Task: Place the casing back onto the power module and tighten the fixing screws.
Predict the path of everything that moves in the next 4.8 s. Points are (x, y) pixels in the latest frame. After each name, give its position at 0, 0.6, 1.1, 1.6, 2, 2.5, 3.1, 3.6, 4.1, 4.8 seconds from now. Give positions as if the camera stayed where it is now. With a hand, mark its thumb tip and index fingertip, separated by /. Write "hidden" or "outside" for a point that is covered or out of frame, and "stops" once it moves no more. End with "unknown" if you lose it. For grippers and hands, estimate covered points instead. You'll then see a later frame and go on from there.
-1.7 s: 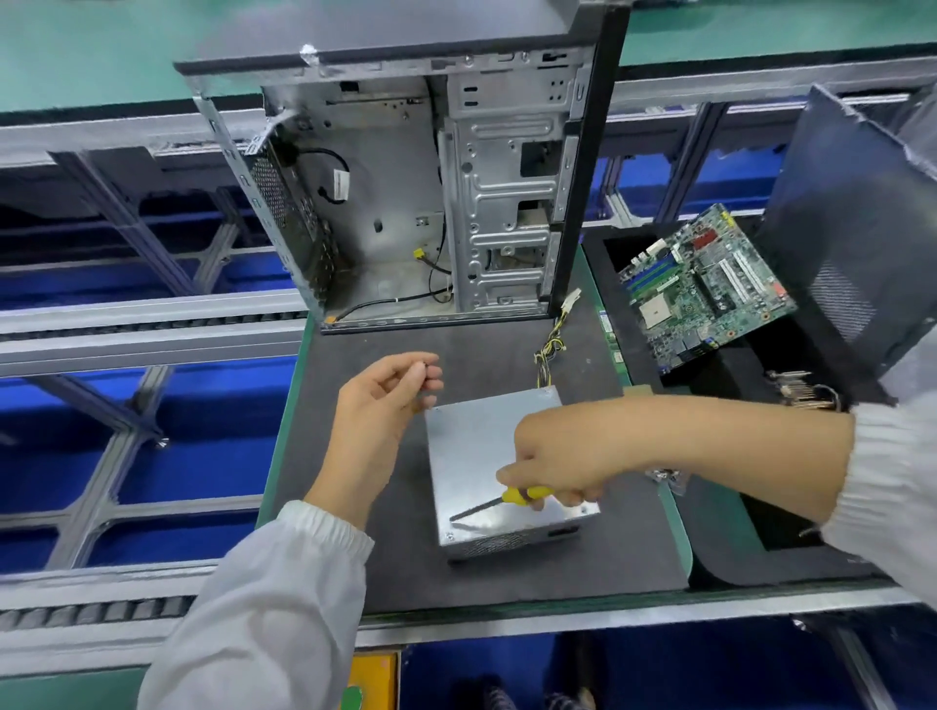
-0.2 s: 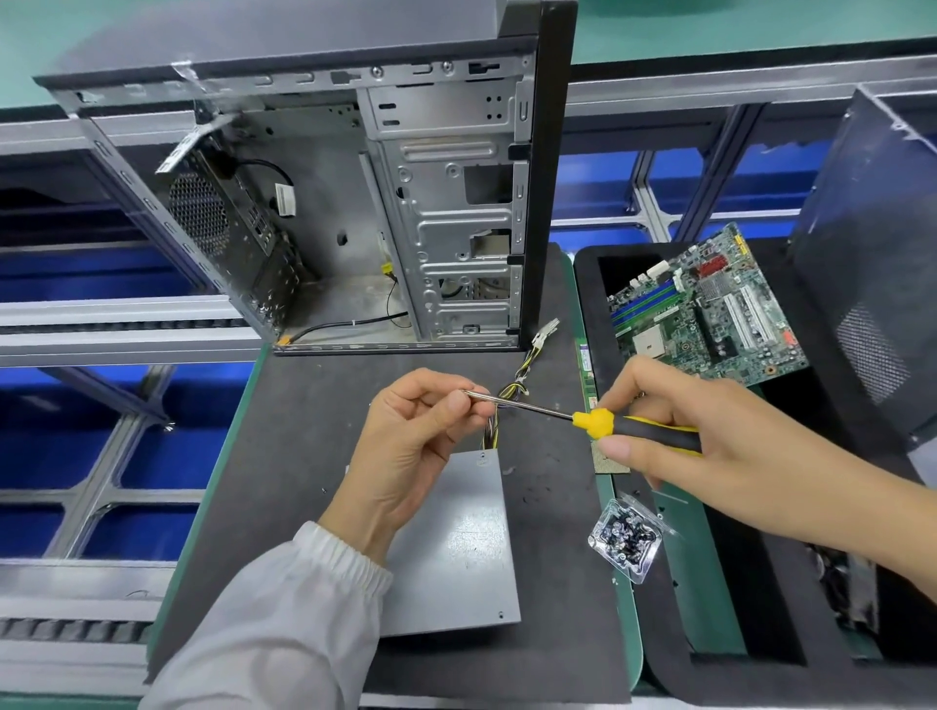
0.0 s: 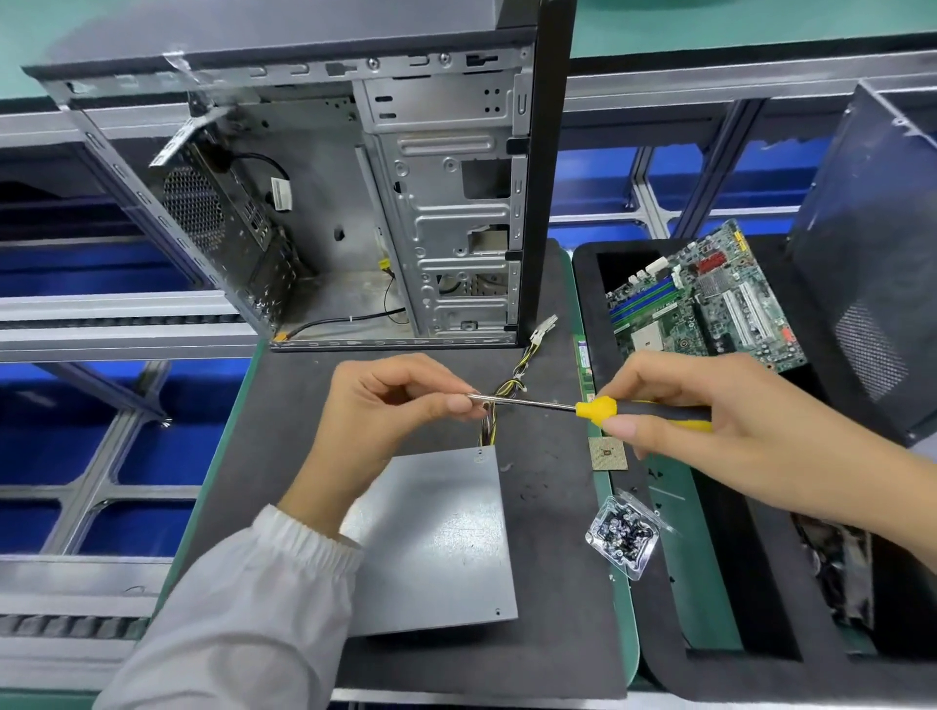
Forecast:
yellow and black screwdriver: (594, 410) (579, 391) (579, 410) (537, 415) (524, 412) (527, 410) (523, 411) (507, 409) (501, 403) (475, 404)
small silver screw: (473, 397) (464, 390) (466, 408) (473, 453) (471, 453) (472, 456) (474, 455) (472, 455) (470, 456) (459, 462)
left hand: (469, 402)/(473, 395) (466, 394)/(467, 385) (484, 463)/(469, 360) (484, 494)/(484, 444) (488, 508)/(485, 435) (478, 627)/(464, 443) (478, 624)/(467, 447) (474, 626)/(470, 451) (478, 620)/(477, 450) (476, 618)/(476, 455)
right hand: (612, 431)/(603, 425) (594, 409)/(582, 392) (586, 435)/(583, 420) (531, 410)/(527, 397) (520, 403)/(518, 394) (522, 406)/(521, 392) (521, 405)/(520, 391) (506, 399)/(506, 381) (502, 416)/(494, 390) (462, 377)/(470, 351)

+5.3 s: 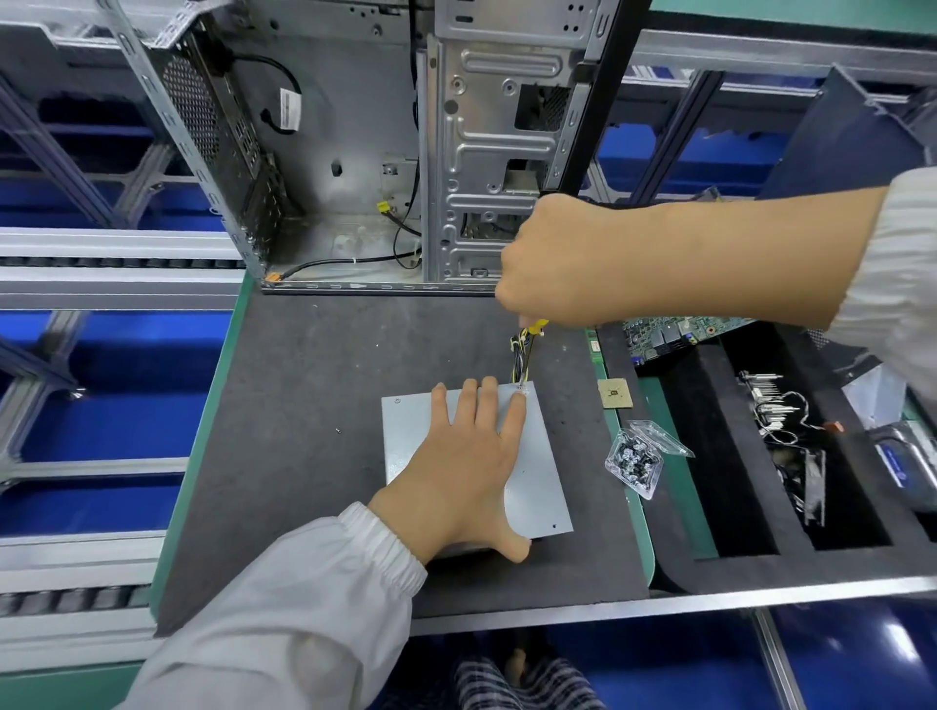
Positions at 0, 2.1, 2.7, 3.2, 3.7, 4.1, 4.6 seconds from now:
yellow and black screwdriver: (536, 328) (550, 342) (553, 325) (535, 353) (557, 341) (537, 340) (603, 364)
left hand: (524, 540)/(517, 389) (476, 380)/(479, 404) (483, 380)/(484, 403) (485, 383)/(485, 407) (487, 383)/(486, 404) (488, 383)/(486, 406) (477, 389)/(479, 393)
right hand: (513, 303)/(546, 277) (588, 348)/(596, 321) (543, 323)/(582, 343) (564, 303)/(568, 307) (595, 349)/(598, 314) (544, 341)/(563, 311) (566, 359)/(621, 399)

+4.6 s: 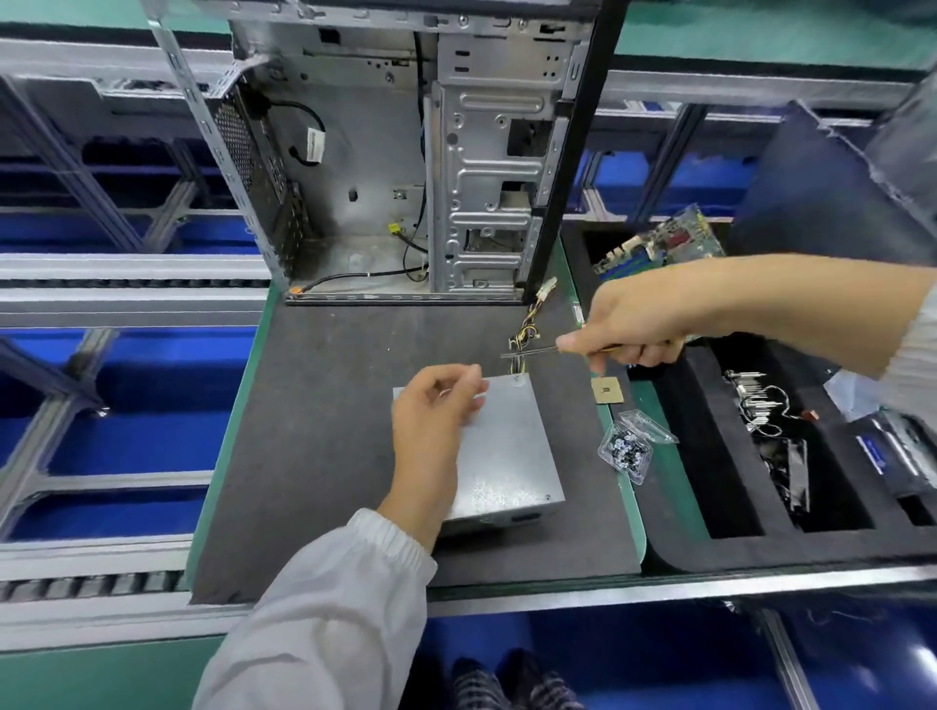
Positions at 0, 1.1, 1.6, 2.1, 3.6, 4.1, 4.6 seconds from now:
yellow and black screwdriver: (583, 347) (661, 467) (656, 469) (657, 463) (589, 461) (580, 447) (572, 447)
small silver screw: hidden (550, 420) (550, 411) (571, 492) (552, 500) stops
left hand: (476, 375)/(477, 379) (549, 420)/(572, 420) (557, 422)/(582, 415) (523, 534)/(511, 369) (547, 498)/(551, 490) (545, 509)/(553, 488) (576, 486)/(559, 481)
right hand: (550, 344)/(599, 377) (662, 475)/(690, 509) (647, 491)/(673, 504) (655, 487)/(649, 446) (556, 436)/(609, 417) (550, 415)/(586, 404) (582, 432)/(597, 410)

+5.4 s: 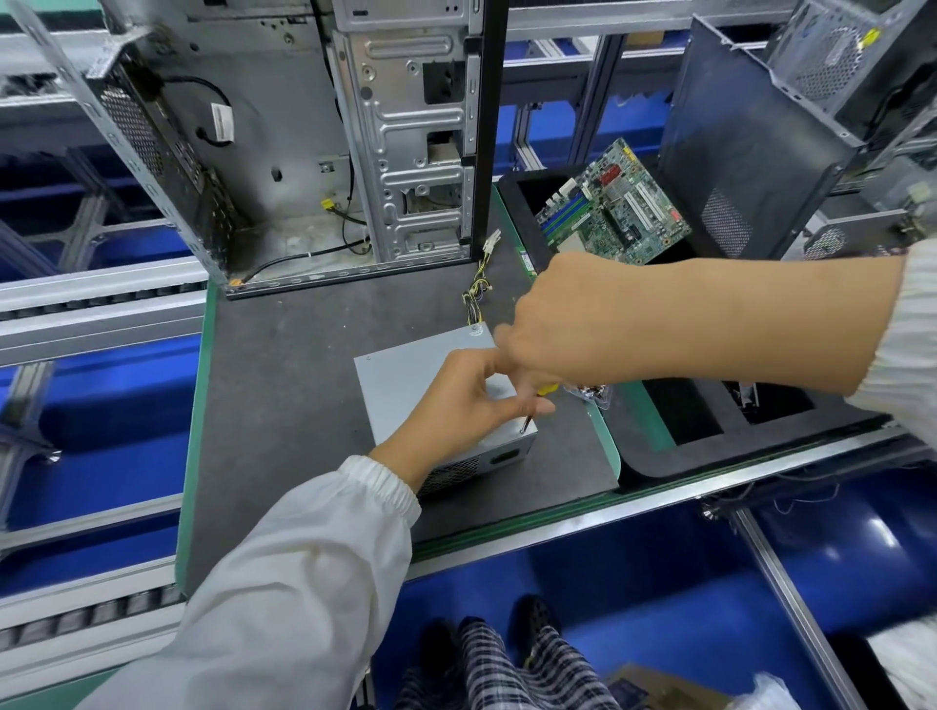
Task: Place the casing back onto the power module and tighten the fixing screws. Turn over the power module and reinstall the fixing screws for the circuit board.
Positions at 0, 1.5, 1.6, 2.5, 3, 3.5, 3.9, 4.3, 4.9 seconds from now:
yellow and black screwdriver: (546, 388) (557, 395) (550, 390) (474, 419) (403, 616) (448, 638) (667, 489) (894, 332) (852, 259)
left hand: (550, 407)/(526, 405) (548, 401)/(549, 395) (542, 398)/(543, 404) (368, 528)/(364, 561) (318, 656)/(293, 678) (334, 647)/(313, 665) (647, 477)/(668, 475) (868, 297)/(888, 321) (664, 247)/(645, 230)
right hand: (546, 344)/(561, 333) (551, 366)/(554, 358) (546, 370)/(534, 348) (480, 384)/(517, 411) (399, 628)/(405, 628) (445, 650)/(446, 645) (667, 504)/(652, 505) (890, 339)/(877, 338) (829, 263)/(864, 285)

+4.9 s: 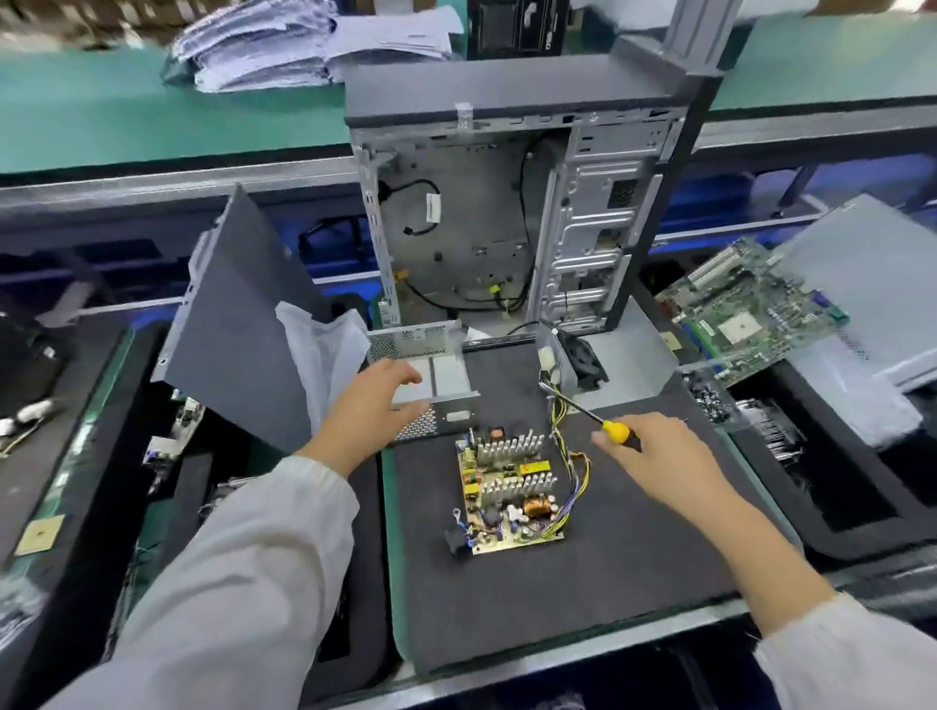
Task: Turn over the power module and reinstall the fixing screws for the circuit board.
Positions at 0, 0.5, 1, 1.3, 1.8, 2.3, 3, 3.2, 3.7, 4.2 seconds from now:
yellow and black screwdriver: (615, 430) (493, 447) (297, 558) (243, 556) (211, 600) (168, 612) (55, 503) (26, 446) (8, 456) (50, 582)
perforated metal power supply base: (425, 381) (328, 392) (227, 377) (141, 377) outside outside outside outside (40, 594) outside
power supply circuit board with wires: (509, 490) (509, 490) (285, 531) (232, 559) (186, 609) (139, 623) outside outside outside outside
left hand: (425, 405)/(418, 382) (323, 429)/(326, 430) (228, 415)/(199, 425) (139, 424)/(108, 435) outside outside outside outside outside outside
right hand: (594, 431)/(625, 462) (467, 449)/(476, 459) (322, 542)/(307, 529) (280, 534)/(267, 541) (247, 561)/(226, 580) (217, 572)/(180, 595) (25, 461)/(48, 476) (3, 400)/(6, 425) outside (64, 532)/(42, 551)

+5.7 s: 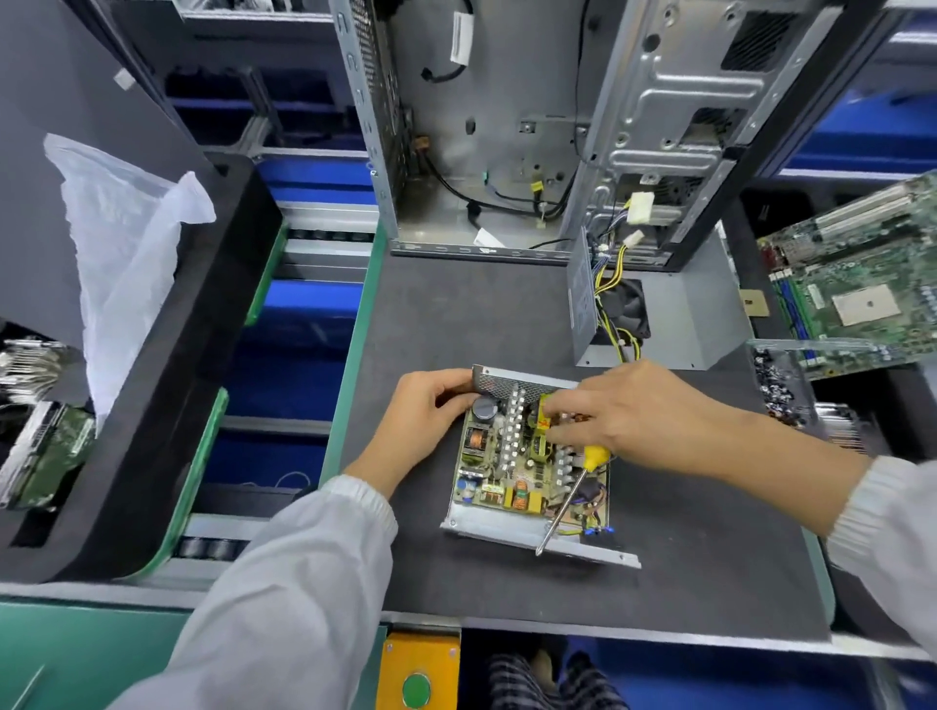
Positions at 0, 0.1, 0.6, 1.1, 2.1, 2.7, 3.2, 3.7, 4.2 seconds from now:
yellow and black screwdriver: (594, 458) (624, 446) (787, 415) (725, 430) (549, 311) (562, 287) (591, 291) (699, 349) (778, 449)
perforated metal power supply base: (533, 490) (533, 494) (531, 495) (544, 502) (551, 511) stops
small silver screw: hidden hidden hidden hidden (489, 337) (444, 284) (473, 292) (568, 326) (683, 468)
left hand: (475, 394)/(494, 377) (473, 397)/(489, 380) (471, 406)/(488, 397) (468, 418)/(482, 407) (497, 341)/(520, 327) (432, 286)/(440, 276) (468, 294)/(475, 289) (560, 327)/(567, 320) (621, 408)/(615, 386)
right hand: (613, 413)/(568, 436) (642, 397)/(586, 418) (753, 412)/(753, 403) (698, 426)/(702, 424) (490, 330)/(496, 327) (543, 305)/(554, 293) (573, 299)/(572, 303) (726, 377)/(730, 345) (801, 461)/(791, 453)

